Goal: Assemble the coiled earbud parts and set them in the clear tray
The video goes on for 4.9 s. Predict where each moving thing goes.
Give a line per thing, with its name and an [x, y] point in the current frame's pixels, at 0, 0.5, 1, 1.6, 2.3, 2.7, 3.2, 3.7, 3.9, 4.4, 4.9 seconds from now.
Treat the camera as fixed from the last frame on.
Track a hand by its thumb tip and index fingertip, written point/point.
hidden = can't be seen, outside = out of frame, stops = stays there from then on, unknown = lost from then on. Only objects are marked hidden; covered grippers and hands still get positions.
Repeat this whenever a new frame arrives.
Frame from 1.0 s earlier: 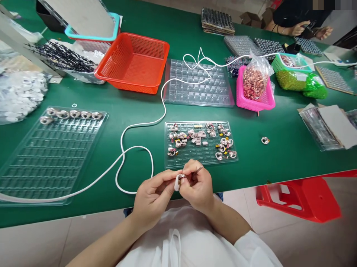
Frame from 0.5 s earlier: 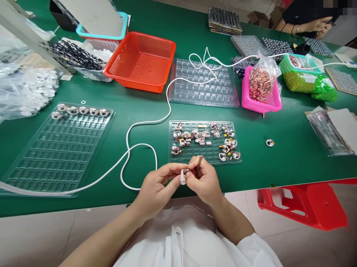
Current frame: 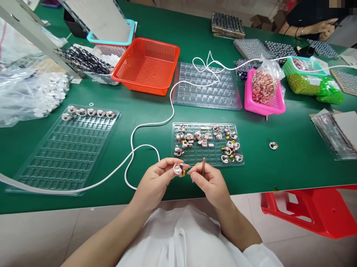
metal tweezers: [203, 169] [198, 170] [201, 173] [200, 168] [199, 167] [199, 170] [199, 165] [200, 166] [201, 166] [203, 169] [202, 178]

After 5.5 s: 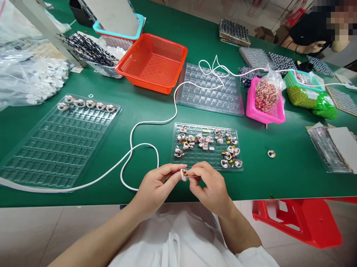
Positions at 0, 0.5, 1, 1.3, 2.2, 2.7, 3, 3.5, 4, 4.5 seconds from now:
metal tweezers: [200, 180] [196, 177] [192, 181] [188, 189] [199, 171] [201, 169] [201, 169] [200, 172] [200, 172] [215, 176]
left hand: [184, 173]/[188, 169] [185, 173]/[185, 170] [185, 171]/[186, 169] [186, 172]/[186, 171] [187, 173]/[192, 171] [187, 176]/[193, 173] [188, 177]/[193, 174] [187, 180]/[191, 175] [187, 180]/[191, 176] [183, 175]/[185, 176]
right hand: [193, 177]/[186, 176] [191, 179]/[187, 176] [195, 178]/[189, 177] [193, 183]/[185, 182] [193, 173]/[190, 176] [192, 174]/[192, 175] [192, 174]/[193, 175] [191, 174]/[189, 175] [189, 174]/[191, 176] [217, 172]/[201, 176]

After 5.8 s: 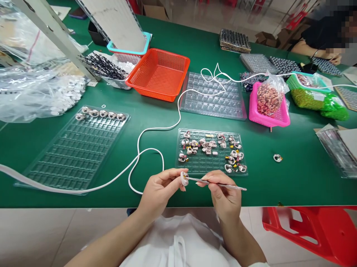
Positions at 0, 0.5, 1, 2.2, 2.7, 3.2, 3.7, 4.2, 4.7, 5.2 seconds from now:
metal tweezers: [216, 184] [217, 184] [217, 181] [225, 197] [222, 201] [221, 200] [220, 199] [220, 198] [211, 212] [199, 223]
right hand: [212, 186]/[211, 181] [211, 184]/[211, 180] [213, 182]/[211, 179] [212, 196]/[208, 191] [210, 199]/[210, 192] [209, 198]/[209, 191] [209, 196]/[208, 190] [209, 196]/[208, 190] [207, 210]/[195, 205] [195, 214]/[188, 215]

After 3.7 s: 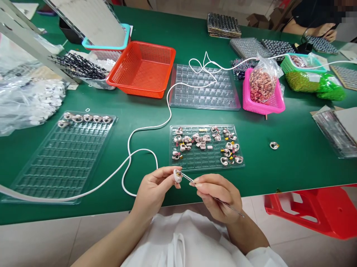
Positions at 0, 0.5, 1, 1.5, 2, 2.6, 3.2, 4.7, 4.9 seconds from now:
white coiled earbud shell: [177, 176] [177, 176] [177, 176] [180, 177] [178, 175] [185, 175] [192, 193] [179, 179] [180, 181]
metal tweezers: [213, 195] [212, 194] [204, 210] [193, 222] [229, 199] [213, 178] [203, 165] [196, 174] [197, 176]
small white earbud cap: [210, 146] [210, 146] [210, 146] [210, 146] [210, 146] [208, 145] [194, 162] [183, 178] [184, 180]
left hand: [179, 174]/[180, 169] [179, 174]/[180, 169] [180, 174]/[181, 171] [181, 174]/[183, 174] [183, 173]/[183, 173] [188, 172]/[190, 172] [185, 192]/[197, 185] [180, 176]/[185, 173] [181, 178]/[187, 173]
right hand: [202, 192]/[198, 188] [202, 192]/[198, 188] [200, 207]/[187, 203] [188, 213]/[181, 214] [233, 204]/[222, 196] [211, 147]/[208, 150] [197, 163]/[194, 163] [186, 179]/[185, 177] [186, 180]/[185, 178]

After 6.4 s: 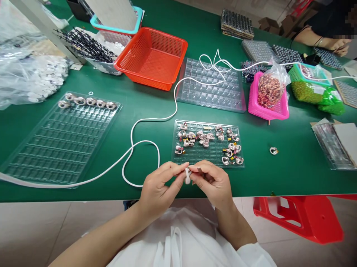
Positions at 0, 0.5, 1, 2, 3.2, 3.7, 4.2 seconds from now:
white coiled earbud shell: [187, 176] [186, 172] [186, 174] [187, 175] [190, 177] [185, 179] [183, 186]
metal tweezers: [201, 173] [204, 173] [203, 172] [202, 170] [200, 171] [197, 171] [196, 187]
small white earbud cap: [190, 172] [189, 175] [189, 174] [188, 173] [189, 175] [184, 176] [181, 190]
left hand: [183, 174]/[195, 165] [186, 171]/[191, 167] [186, 172]/[192, 167] [184, 173]/[193, 166] [183, 178]/[194, 166] [178, 177]/[191, 167] [186, 181]/[184, 168]
right hand: [191, 177]/[189, 171] [193, 176]/[194, 175] [193, 175]/[193, 174] [190, 174]/[188, 170] [191, 176]/[187, 173] [185, 175]/[184, 175] [186, 187]/[178, 177]

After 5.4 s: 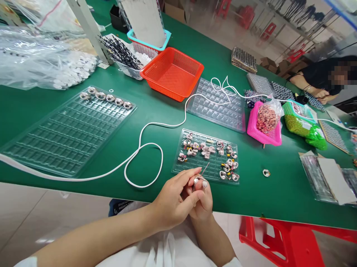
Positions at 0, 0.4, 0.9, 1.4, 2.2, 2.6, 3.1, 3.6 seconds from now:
white coiled earbud shell: [201, 182] [200, 178] [201, 178] [186, 180] [134, 180] [121, 176] [105, 148] [90, 98]
metal tweezers: [204, 171] [202, 167] [202, 167] [193, 183] [202, 192] [198, 191] [203, 191] [201, 187]
small white earbud cap: [204, 184] [204, 178] [206, 178] [187, 180] [135, 182] [121, 179] [107, 150] hidden
left hand: [199, 191]/[202, 170] [199, 187]/[199, 166] [200, 190]/[200, 165] [185, 188]/[188, 185] [138, 178]/[137, 179] [126, 172]/[123, 178] [105, 147]/[100, 150] [93, 104]/[93, 103]
right hand: [200, 182]/[190, 187] [199, 176]/[189, 183] [201, 176]/[189, 183] [183, 183]/[181, 178] [191, 190]/[185, 185] [187, 188]/[181, 183] [193, 189]/[188, 183] [192, 185]/[189, 178]

